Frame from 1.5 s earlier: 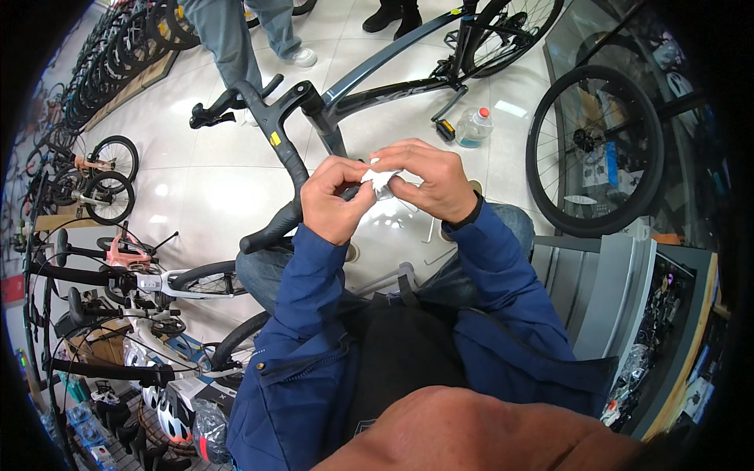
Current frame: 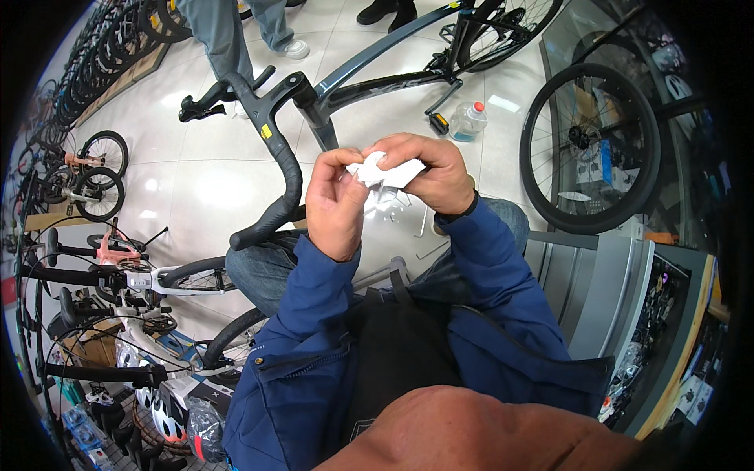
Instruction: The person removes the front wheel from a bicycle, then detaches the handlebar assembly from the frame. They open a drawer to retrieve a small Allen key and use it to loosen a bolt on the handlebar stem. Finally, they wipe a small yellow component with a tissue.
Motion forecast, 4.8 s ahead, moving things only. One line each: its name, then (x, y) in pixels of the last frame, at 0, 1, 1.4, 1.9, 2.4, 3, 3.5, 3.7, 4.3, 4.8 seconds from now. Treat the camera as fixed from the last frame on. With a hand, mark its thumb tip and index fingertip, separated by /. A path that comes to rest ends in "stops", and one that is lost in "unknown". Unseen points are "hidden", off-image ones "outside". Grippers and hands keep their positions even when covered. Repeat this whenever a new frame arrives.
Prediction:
white tissue: (384, 173) (388, 173) (383, 152) (384, 167) (383, 179) (383, 173) (382, 167) (384, 166) (376, 166) (371, 180)
small yellow plastic component: hidden (374, 173) (378, 149) (382, 157) hidden hidden hidden (366, 165) (368, 173) (370, 180)
left hand: (360, 176)/(354, 154) (353, 163)/(364, 170) (336, 160)/(355, 155) (358, 164)/(359, 149) (352, 169)/(355, 148) (357, 169)/(348, 154) (359, 169)/(354, 157) (348, 167)/(348, 152) (364, 173)/(351, 163) (342, 168)/(346, 156)
right hand: (387, 179)/(380, 164) (384, 177)/(376, 152) (400, 150)/(385, 133) (378, 172)/(373, 150) (395, 175)/(374, 166) (374, 178)/(370, 162) (384, 167)/(380, 155) (385, 167)/(380, 152) (378, 175)/(380, 161) (383, 180)/(376, 162)

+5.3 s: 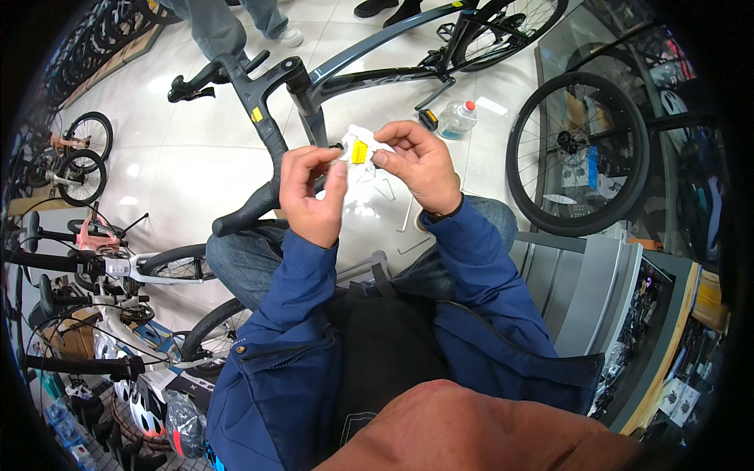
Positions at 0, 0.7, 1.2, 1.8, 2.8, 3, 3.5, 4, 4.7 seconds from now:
white tissue: (364, 153) (364, 149) (368, 158) (373, 158) (370, 149) (366, 160) (376, 167) (376, 156) (375, 166)
small yellow plastic component: (359, 152) (352, 162) (360, 169) (359, 168) (350, 154) (343, 153) (359, 166) (353, 151) (367, 168)
left hand: (341, 168)/(334, 156) (356, 167)/(349, 151) (356, 172)/(354, 160) (353, 175)/(352, 159) (343, 163)/(343, 151) (345, 164)/(344, 152) (344, 162)/(356, 152) (347, 159)/(344, 148) (365, 181)/(365, 156)
right hand: (376, 155)/(375, 135) (379, 159)/(374, 142) (379, 168)/(377, 157) (383, 161)/(374, 147) (383, 150)/(379, 142) (370, 166)/(365, 150) (377, 167)/(378, 155) (372, 165)/(370, 139) (376, 167)/(365, 157)

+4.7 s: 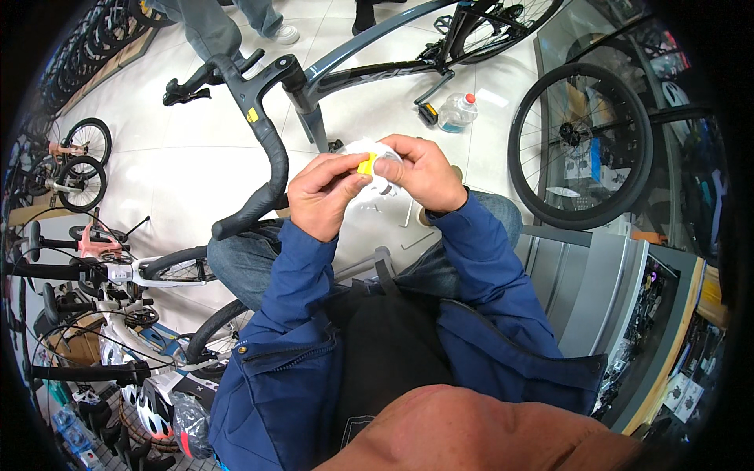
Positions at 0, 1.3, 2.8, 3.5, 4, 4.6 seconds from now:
white tissue: (375, 164) (392, 118) (373, 172) (374, 167) (380, 162) (380, 163)
left hand: (365, 179)/(363, 154) (338, 170)/(347, 154) (361, 177)/(346, 154) (359, 180)/(359, 162) stops
right hand: (376, 165)/(364, 155) (398, 129)/(390, 118) (376, 170)/(371, 150) (382, 170)/(371, 156) (385, 171)/(373, 153) (387, 170)/(378, 154)

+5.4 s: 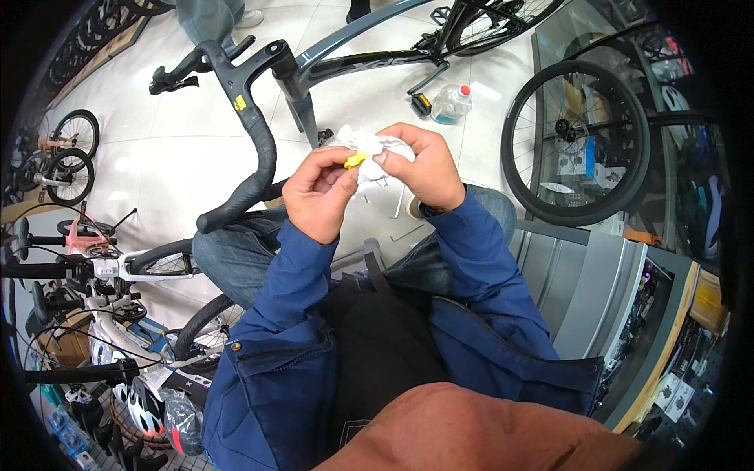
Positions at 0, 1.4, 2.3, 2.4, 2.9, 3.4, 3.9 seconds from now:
white tissue: (373, 155) (373, 158) (366, 157) (370, 157) (374, 139) (374, 158) (394, 110)
left hand: (358, 173)/(348, 153) (352, 167)/(347, 149) (350, 163)/(343, 151) (353, 164)/(346, 152) (350, 163)/(348, 151) (354, 164)/(350, 150) (349, 160)/(340, 145)
right hand: (379, 158)/(372, 142) (376, 162)/(368, 146) (380, 160)/(369, 145) (378, 160)/(370, 145) (384, 142)/(376, 135) (379, 159)/(374, 143) (396, 128)/(389, 106)

